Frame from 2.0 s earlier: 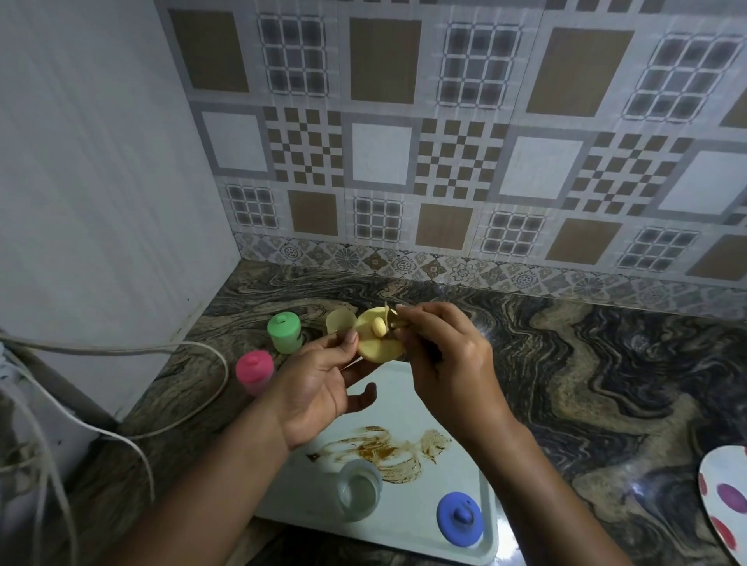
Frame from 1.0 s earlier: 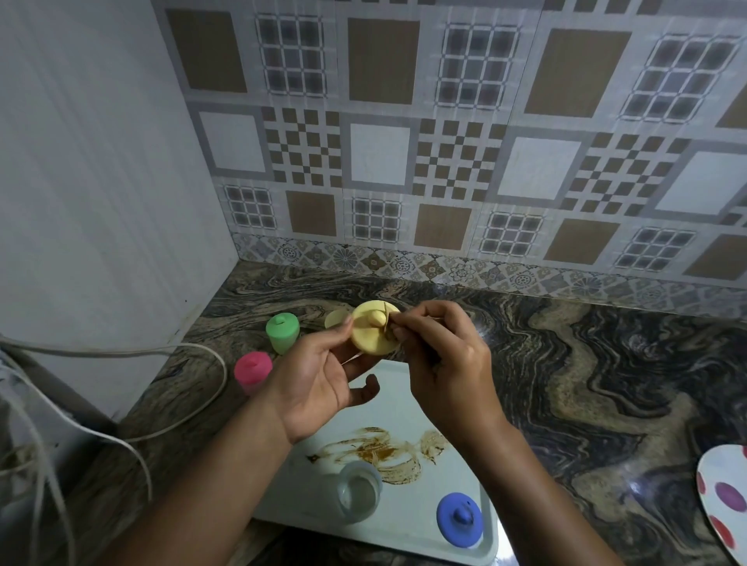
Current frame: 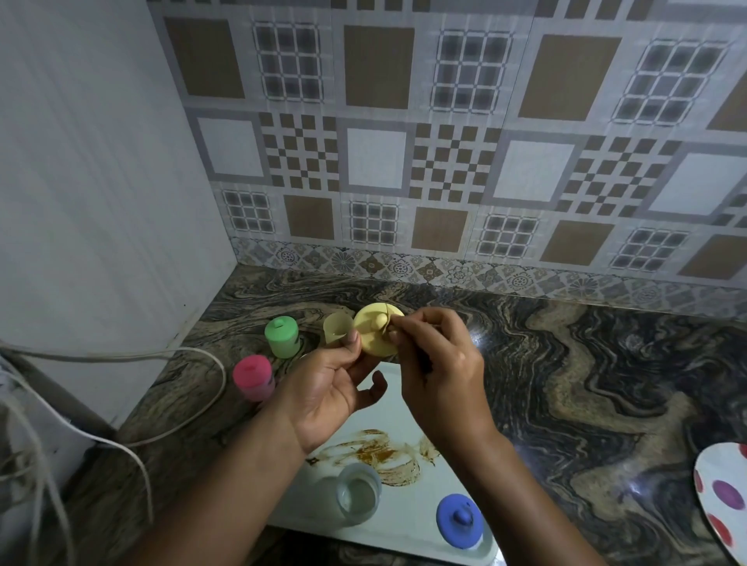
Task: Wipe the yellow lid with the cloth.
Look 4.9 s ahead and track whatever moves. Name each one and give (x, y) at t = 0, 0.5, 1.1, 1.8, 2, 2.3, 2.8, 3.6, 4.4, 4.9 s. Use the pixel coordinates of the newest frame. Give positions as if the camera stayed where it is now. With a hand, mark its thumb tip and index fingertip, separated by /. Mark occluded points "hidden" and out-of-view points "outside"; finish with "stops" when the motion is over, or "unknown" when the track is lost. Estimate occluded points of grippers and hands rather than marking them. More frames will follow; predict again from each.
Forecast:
yellow lid: (377, 328) (378, 334) (373, 327) (374, 328) (382, 338) (378, 320) (367, 322) (377, 343) (371, 330) (377, 333)
tan cloth: (389, 323) (396, 324) (390, 323) (384, 327) (400, 313) (411, 307) (373, 329) (391, 315) (388, 328) (402, 319)
right hand: (405, 330)/(402, 318) (414, 329)/(408, 320) (402, 328)/(402, 322) (394, 333)/(394, 327) (406, 317)/(407, 309) (426, 310)/(421, 300) (385, 339)/(384, 325) (403, 329)/(398, 318) (401, 338)/(398, 330) (411, 327)/(405, 317)

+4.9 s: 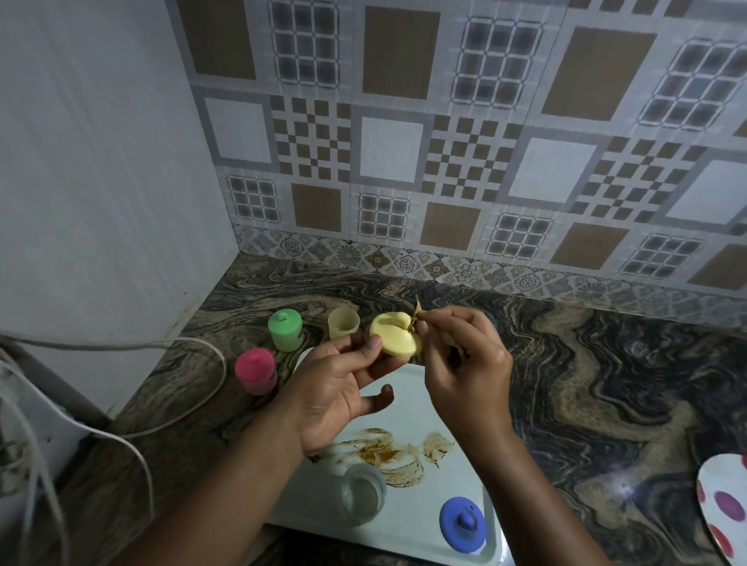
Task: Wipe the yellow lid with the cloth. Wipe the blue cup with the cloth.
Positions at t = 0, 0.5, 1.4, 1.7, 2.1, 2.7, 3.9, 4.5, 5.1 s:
yellow lid: (393, 335) (383, 328) (362, 364) (357, 367) (334, 320) (347, 321) (354, 315) (346, 318) (346, 318)
tan cloth: (419, 321) (447, 347) (394, 370) (393, 366) (385, 300) (385, 303) (402, 336) (379, 380) (363, 374)
left hand: (385, 342)/(394, 333) (361, 336)/(369, 326) (364, 356)/(372, 339) (355, 359)/(358, 345) (330, 313)/(326, 302) (345, 313)/(341, 305) (355, 311)/(353, 302) (362, 361)/(364, 355) (355, 349)/(368, 348)
right hand: (428, 329)/(422, 318) (440, 325)/(442, 307) (393, 341)/(393, 322) (392, 342)/(393, 320) (390, 310)/(394, 289) (387, 310)/(390, 296) (412, 310)/(403, 313) (399, 363)/(408, 336) (373, 418)/(369, 351)

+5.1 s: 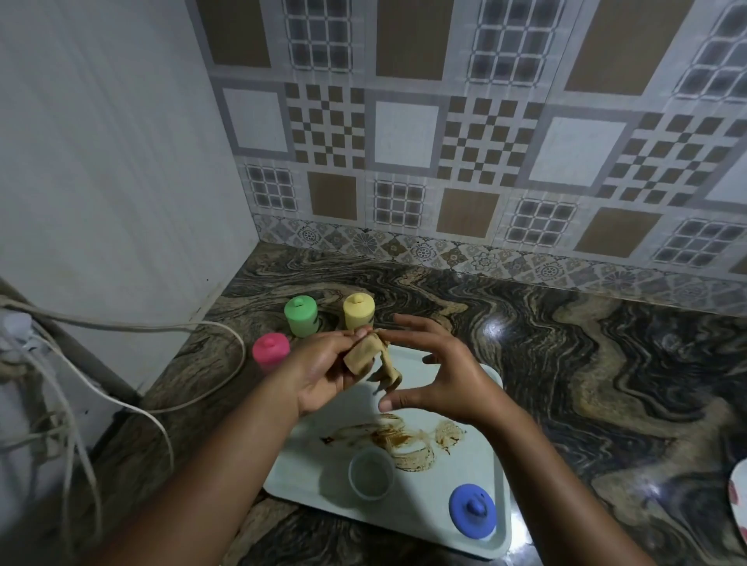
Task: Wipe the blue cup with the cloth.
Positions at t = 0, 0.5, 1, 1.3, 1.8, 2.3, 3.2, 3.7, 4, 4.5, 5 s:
tan cloth: (372, 358) (420, 372) (414, 404) (441, 432) (448, 473) (397, 437) (423, 397) (434, 391) (446, 387) (455, 377) (471, 366)
translucent blue cup: (371, 474) (371, 474) (371, 474) (371, 474) (369, 463) (371, 389) (402, 351) (410, 347) (419, 343) (428, 332) (441, 320)
left hand: (364, 334)/(377, 333) (410, 373)/(401, 332) (387, 363)/(381, 357) (382, 442)/(381, 419) (361, 471)/(369, 472) (362, 363)/(367, 351) (384, 324)/(393, 315) (391, 311)/(398, 308) (396, 315)/(405, 308) (408, 298)/(417, 295) (407, 300)/(416, 294)
right hand: (379, 400)/(376, 335) (416, 332)/(409, 339) (414, 365)/(410, 385) (449, 392)/(435, 404) (457, 428)/(440, 426) (362, 462)/(399, 372) (387, 391)/(427, 337) (389, 384)/(440, 330) (402, 382)/(456, 317) (401, 372)/(457, 310) (421, 356)/(468, 300)

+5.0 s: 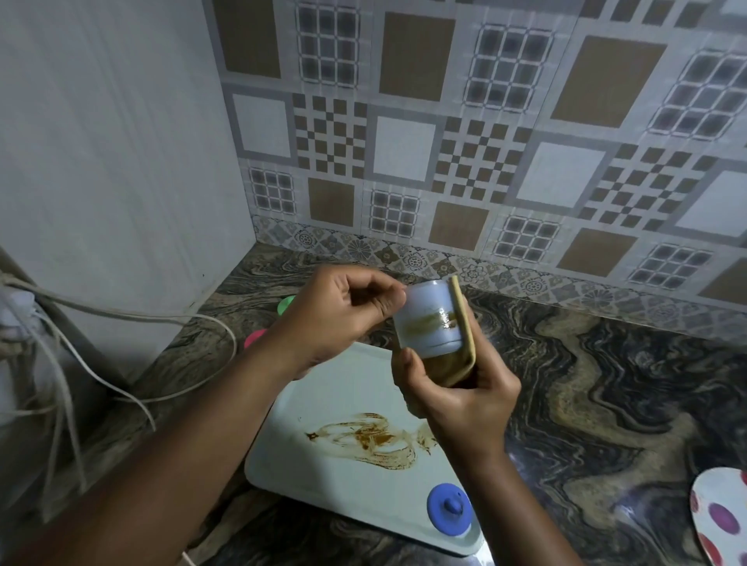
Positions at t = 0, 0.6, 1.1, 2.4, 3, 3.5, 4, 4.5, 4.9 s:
tan cloth: (453, 361) (432, 364) (440, 347) (458, 349) (446, 348) (449, 350) (449, 348) (452, 349) (459, 344)
translucent blue cup: (427, 317) (410, 325) (404, 331) (424, 322) (409, 331) (416, 334) (418, 331) (420, 336) (426, 322)
left hand: (398, 296)/(406, 292) (403, 295)/(406, 291) (394, 304)/(398, 290) (406, 299)/(416, 286) (405, 308)/(402, 288) (421, 309)/(416, 295) (425, 311)/(417, 292) (445, 321)/(426, 303) (422, 293)/(424, 286)
right hand: (408, 349)/(453, 301) (380, 357)/(425, 317) (388, 366)/(436, 312) (410, 352)/(460, 307) (399, 360)/(440, 315) (395, 361)/(440, 323) (399, 360)/(455, 324) (394, 360)/(443, 325) (402, 349)/(451, 307)

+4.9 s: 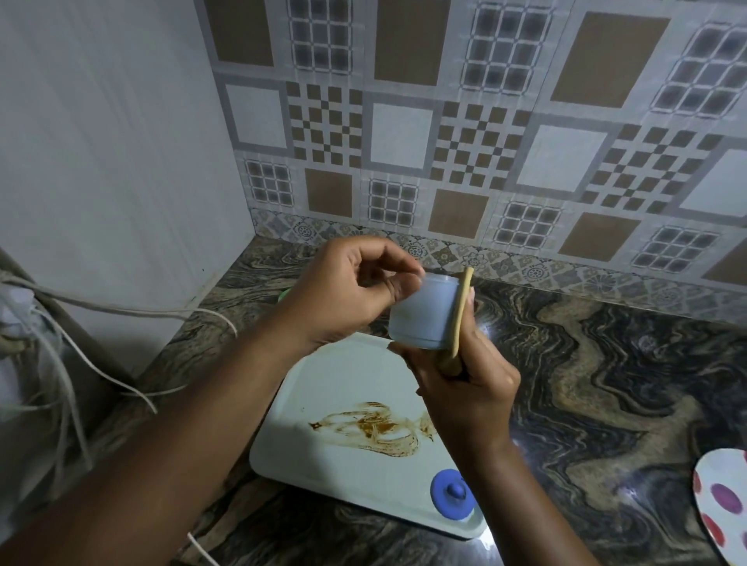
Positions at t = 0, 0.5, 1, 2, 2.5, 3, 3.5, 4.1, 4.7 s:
tan cloth: (458, 331) (452, 334) (450, 328) (461, 328) (459, 326) (453, 312) (438, 307) (426, 330) (423, 323)
translucent blue cup: (424, 310) (422, 313) (421, 307) (433, 281) (434, 279) (417, 292) (406, 289) (361, 255) (377, 296)
left hand: (420, 281)/(421, 273) (435, 291)/(431, 276) (430, 277)/(428, 263) (405, 250)/(418, 237) (401, 254)/(412, 238) (403, 253)/(410, 248) (392, 262)/(402, 253) (336, 240)/(338, 230) (375, 295)/(378, 295)
right hand: (401, 338)/(449, 295) (402, 345)/(459, 298) (395, 338)/(457, 292) (413, 317)/(462, 269) (410, 319)/(458, 264) (407, 318)/(454, 276) (397, 325)/(446, 274) (443, 305)/(437, 280) (433, 285)/(432, 320)

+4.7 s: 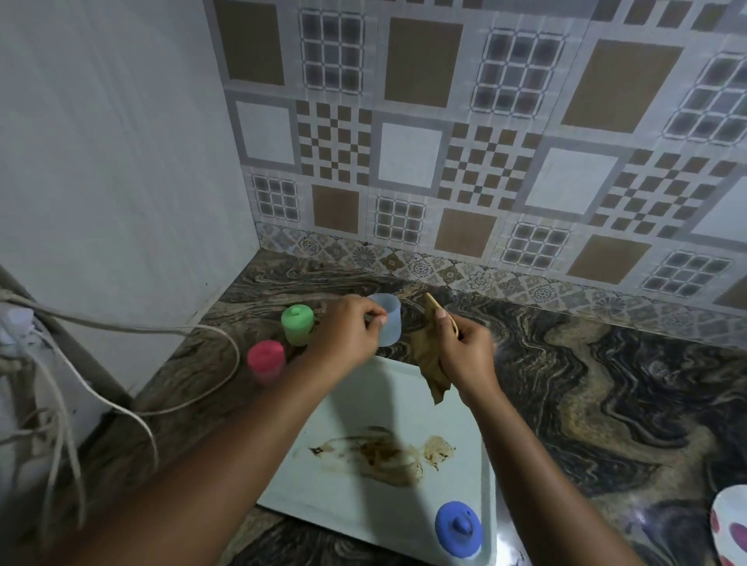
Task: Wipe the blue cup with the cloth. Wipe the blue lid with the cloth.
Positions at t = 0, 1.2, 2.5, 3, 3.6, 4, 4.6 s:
tan cloth: (431, 348) (435, 332) (510, 525) (500, 488) (428, 395) (448, 385) (440, 389)
translucent blue cup: (384, 319) (395, 326) stops
blue lid: (459, 529) (459, 529) (464, 534) (465, 455) (428, 432) (435, 420) (423, 390)
left hand: (382, 318)/(385, 318) (398, 334)/(396, 328) (466, 520)/(467, 512) (448, 443)/(448, 448) (421, 411)/(439, 414) (425, 396)/(451, 402) (409, 391)/(427, 375)
right hand: (441, 309)/(439, 345) (438, 332)/(432, 327) (513, 523)/(500, 503) (500, 455)/(483, 440) (450, 409)/(433, 397) (468, 407)/(454, 395) (456, 411)/(448, 389)

